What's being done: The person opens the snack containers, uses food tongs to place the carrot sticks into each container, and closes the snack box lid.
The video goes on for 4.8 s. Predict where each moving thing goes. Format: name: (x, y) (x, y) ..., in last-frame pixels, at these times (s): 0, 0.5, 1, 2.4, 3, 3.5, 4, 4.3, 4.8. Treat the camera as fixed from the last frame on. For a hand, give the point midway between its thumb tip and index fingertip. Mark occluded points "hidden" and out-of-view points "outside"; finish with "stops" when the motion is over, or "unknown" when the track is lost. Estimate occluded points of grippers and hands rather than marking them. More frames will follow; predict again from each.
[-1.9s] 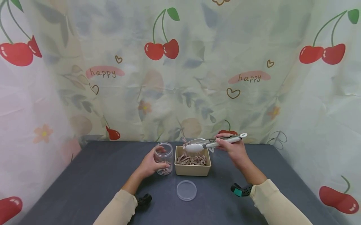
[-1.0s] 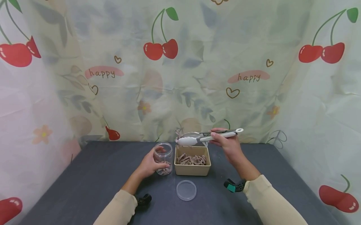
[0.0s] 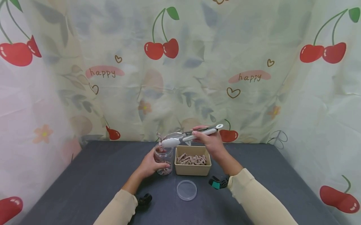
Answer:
white and steel food tongs: (192, 136) (187, 137) (183, 138) (199, 135) (211, 138) (218, 141) (219, 146) (215, 148) (214, 147)
bunch of pinkish-brown snack sticks: (162, 141) (160, 145) (159, 148) (164, 163) stops
right hand: (193, 130) (188, 131) (183, 133) (200, 130) (212, 133) (218, 136) (219, 140) (216, 141) (214, 140)

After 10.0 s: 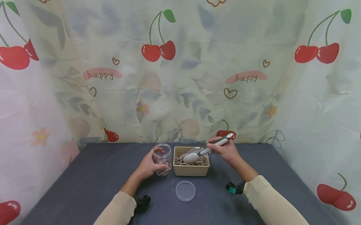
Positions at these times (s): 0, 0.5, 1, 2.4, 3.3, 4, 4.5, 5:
white and steel food tongs: (207, 148) (205, 149) (203, 149) (208, 141) (203, 132) (190, 131) (186, 136) (185, 137)
bunch of pinkish-brown snack sticks: hidden hidden (186, 159) (185, 149) (178, 137) (163, 140) (161, 146) (160, 149)
right hand: (207, 142) (206, 142) (203, 144) (208, 136) (203, 127) (191, 127) (187, 131) (187, 133)

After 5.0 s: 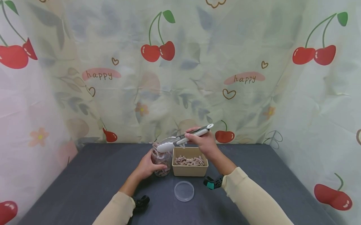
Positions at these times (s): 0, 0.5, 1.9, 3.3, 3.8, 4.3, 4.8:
white and steel food tongs: (184, 137) (182, 138) (184, 135) (209, 139) (213, 147) (212, 147) (210, 148)
bunch of pinkish-brown snack sticks: (159, 149) (159, 151) (162, 161) stops
right hand: (186, 133) (183, 133) (185, 129) (211, 133) (212, 142) (210, 141) (208, 143)

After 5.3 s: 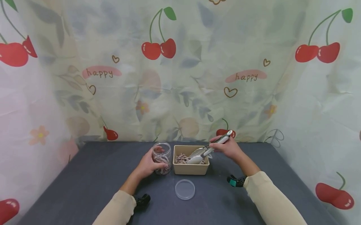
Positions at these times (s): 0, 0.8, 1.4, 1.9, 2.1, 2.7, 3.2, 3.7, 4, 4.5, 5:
white and steel food tongs: (209, 148) (209, 151) (207, 151) (208, 150) (210, 149) (213, 145) (213, 139) (208, 132) (203, 129) (194, 128) (188, 133)
bunch of pinkish-brown snack sticks: hidden hidden (187, 158) (187, 157) (187, 156) (187, 151) (184, 143) (177, 135) (171, 131) (161, 129) (158, 136)
right hand: (209, 142) (207, 146) (207, 145) (208, 145) (210, 144) (213, 139) (213, 134) (209, 127) (205, 124) (195, 123) (190, 129)

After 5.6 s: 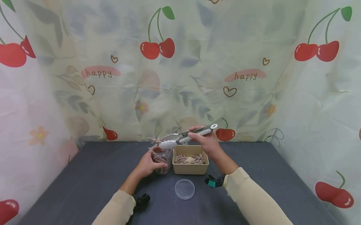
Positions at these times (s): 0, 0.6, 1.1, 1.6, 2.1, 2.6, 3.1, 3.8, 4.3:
white and steel food tongs: (187, 136) (185, 134) (183, 134) (181, 133) (178, 134) (178, 135) (183, 132) (192, 131) (191, 130)
bunch of pinkish-brown snack sticks: (157, 142) (157, 144) (156, 145) (157, 147) (158, 148) (158, 150) (160, 155) stops
right hand: (189, 131) (186, 130) (183, 129) (181, 128) (178, 129) (178, 129) (184, 125) (194, 126) (193, 125)

